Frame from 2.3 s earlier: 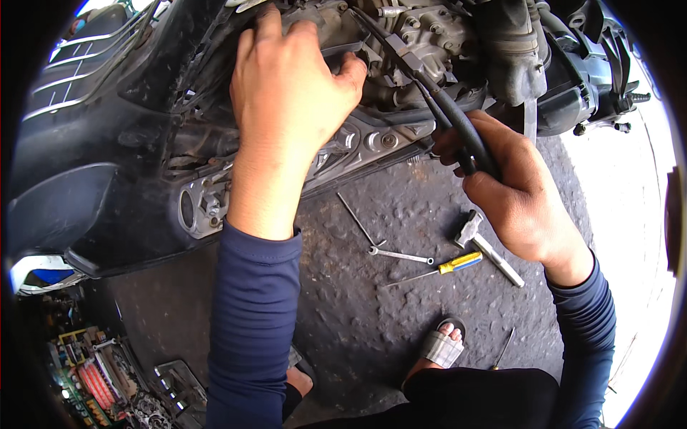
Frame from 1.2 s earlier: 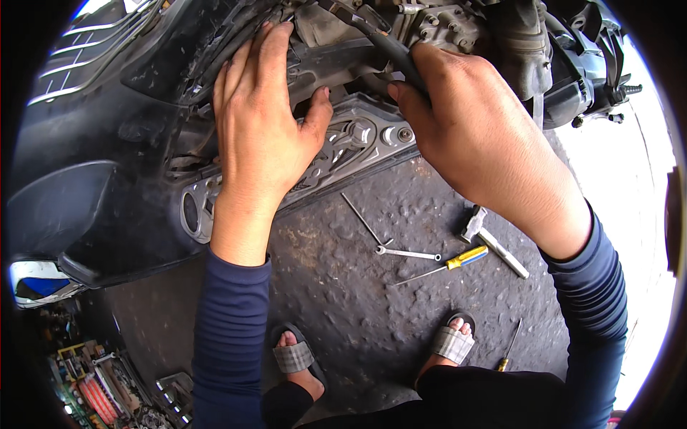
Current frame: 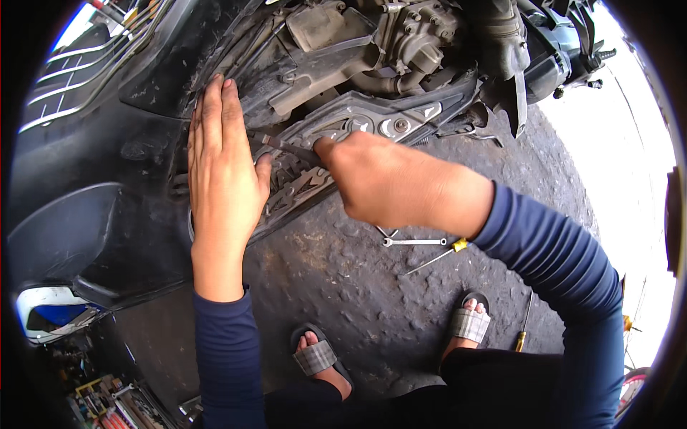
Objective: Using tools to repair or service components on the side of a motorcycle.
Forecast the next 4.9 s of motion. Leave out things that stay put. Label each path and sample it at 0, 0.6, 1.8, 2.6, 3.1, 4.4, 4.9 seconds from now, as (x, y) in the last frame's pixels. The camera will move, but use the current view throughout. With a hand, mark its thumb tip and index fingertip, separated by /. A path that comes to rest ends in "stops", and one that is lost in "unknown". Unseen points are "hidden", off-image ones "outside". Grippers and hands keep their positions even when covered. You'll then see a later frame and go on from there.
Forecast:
black-handled long-nose pliers: (308, 157) (444, 247) (447, 261) stops
thin black control cable: (255, 54) (255, 54) (255, 54) (255, 54) (255, 54) (243, 50) (244, 44)
left hand: (249, 150)/(233, 79) (336, 226)/(330, 206) (272, 98)/(260, 57) (203, 114)/(216, 120) (219, 110)/(231, 101) (249, 47)/(270, 60) (240, 49)/(265, 61)
right hand: (343, 188)/(339, 169) (472, 269)/(467, 247) outside outside outside (322, 6)/outside (297, 23)/outside

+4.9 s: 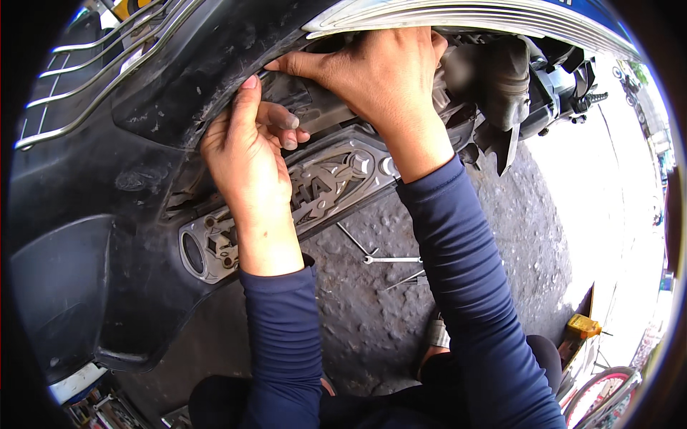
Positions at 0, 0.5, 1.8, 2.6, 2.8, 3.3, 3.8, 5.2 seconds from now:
left hand: (249, 74)/(274, 90) (247, 83)/(270, 93) (252, 90)/(270, 124) (263, 120)/(255, 82) (286, 124)/(252, 82) (248, 84)/(272, 67) (247, 78)/(268, 75) (250, 77)/(271, 76)
right hand: (310, 50)/outside (319, 47)/outside (312, 46)/(328, 13) (310, 49)/(332, 11) (305, 50)/(333, 10) (315, 52)/(337, 11) (312, 49)/(326, 5) (311, 47)/(331, 4)

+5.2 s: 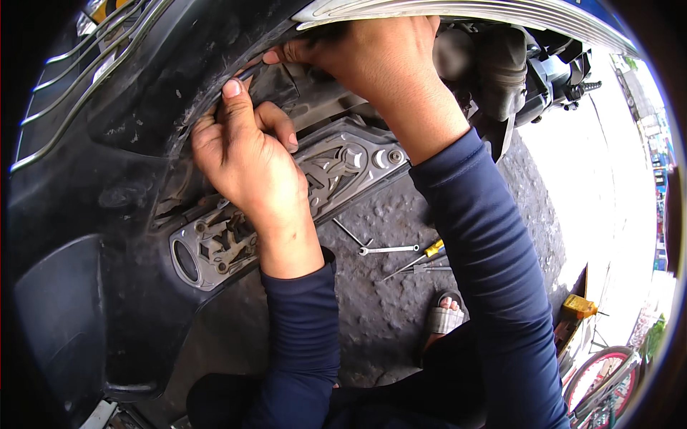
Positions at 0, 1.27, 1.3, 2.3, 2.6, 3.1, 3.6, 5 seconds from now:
thin black control cable: (247, 73) (254, 73) (255, 74) hidden hidden hidden (231, 89) (260, 51)
left hand: (234, 75)/(255, 71) (225, 108)/(243, 93) (229, 114)/(244, 96) (267, 128)/(252, 72) (274, 125)/(265, 71) (273, 119)/(255, 60) (218, 163)/(200, 134) (185, 134)/(193, 138)
right hand: (298, 38)/outside (352, 92)/(360, 47) (356, 100)/(348, 53) (312, 8)/outside outside (332, 1)/outside (304, 72)/(309, 36) (223, 135)/(227, 108)

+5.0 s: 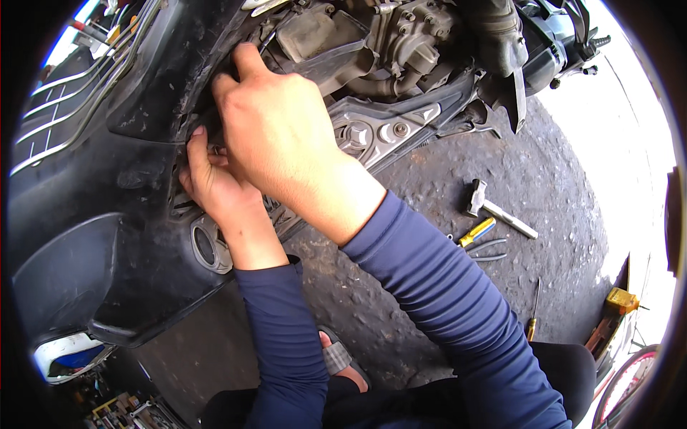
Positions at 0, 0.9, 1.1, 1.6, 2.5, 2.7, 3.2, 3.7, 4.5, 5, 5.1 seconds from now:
black-handled long-nose pliers: (478, 252) (478, 252) (478, 252) (478, 252) (478, 252) (478, 252) (478, 252) (472, 251) (370, 137) (346, 87) (349, 74)
thin black control cable: (261, 48) (253, 61) (252, 62) (272, 46) hidden hidden (222, 76) (211, 79) (239, 85) (232, 91) (230, 89)
left hand: (204, 128)/(211, 131) (235, 93)/(242, 79) (232, 85)/(239, 70) (209, 104)/(217, 84) (222, 108)/(240, 95) (233, 113)/(244, 105) (182, 106)/(178, 98) (182, 106)/(183, 95) (201, 96)/(211, 86) (224, 114)/(223, 106) (231, 124)/(222, 119)
right hand: (232, 121)/(234, 98) (212, 128)/(221, 106) (213, 148)/(220, 125) (222, 130)/(230, 107) (219, 111)/(233, 95) (226, 117)/(241, 98) (398, 266)/(396, 256) (488, 248)/(479, 232) (389, 194)/(398, 204) (370, 129)/(374, 110) (384, 110)/(373, 101)

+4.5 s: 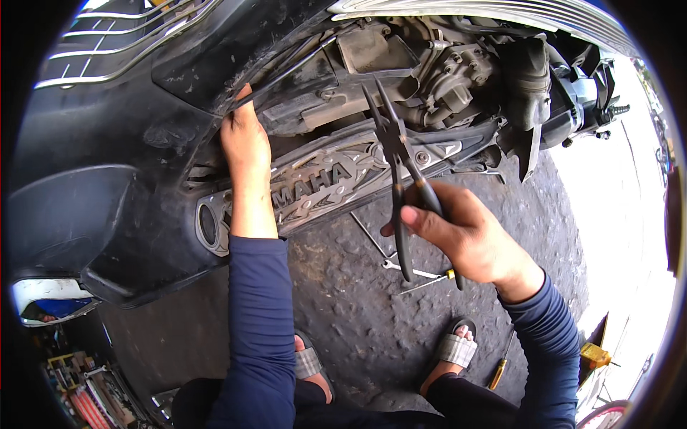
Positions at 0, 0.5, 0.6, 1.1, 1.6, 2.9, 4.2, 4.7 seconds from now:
black-handled long-nose pliers: (403, 163) (370, 117) (371, 105) (365, 104) (395, 110) (433, 114) (487, 78) (478, 90)
left hand: (238, 79)/(248, 71) (257, 103)/(255, 95) (261, 115)/(251, 107) (319, 138)/(312, 111) (363, 106)/(387, 80) (383, 75)/(367, 30) (383, 89)/(372, 65) (363, 97)/(350, 61)
right hand: (401, 218)/(404, 228) (400, 155)/(405, 137) (417, 141)/(407, 129) (402, 142)/(384, 135) (407, 167)/(408, 137) (414, 183)/(407, 175) (465, 146)/(449, 96) (466, 164)/(444, 108)

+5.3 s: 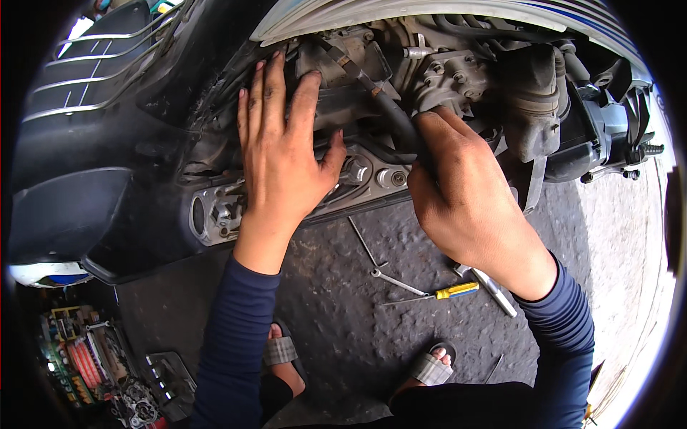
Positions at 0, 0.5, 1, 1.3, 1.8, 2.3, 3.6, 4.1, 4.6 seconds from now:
black-handled long-nose pliers: (380, 98) (384, 92) (375, 93) (392, 122) (400, 130) (406, 107) (417, 111) (429, 123) (414, 122)
left hand: (332, 131)/(319, 71) (328, 128)/(317, 64) (345, 131)/(359, 71) (375, 120)/(410, 88) (380, 123)/(395, 98) (315, 118)/(304, 72) (357, 135)/(385, 95) (402, 110)/(421, 95) (394, 128)/(410, 105)
right hand: (429, 172)/(426, 151) (436, 177)/(418, 131) (407, 167)/(406, 131) (414, 169)/(403, 120) (427, 176)/(404, 119) (446, 194)/(431, 123) (442, 177)/(446, 148) (457, 185)/(443, 139) (435, 189)/(428, 147)

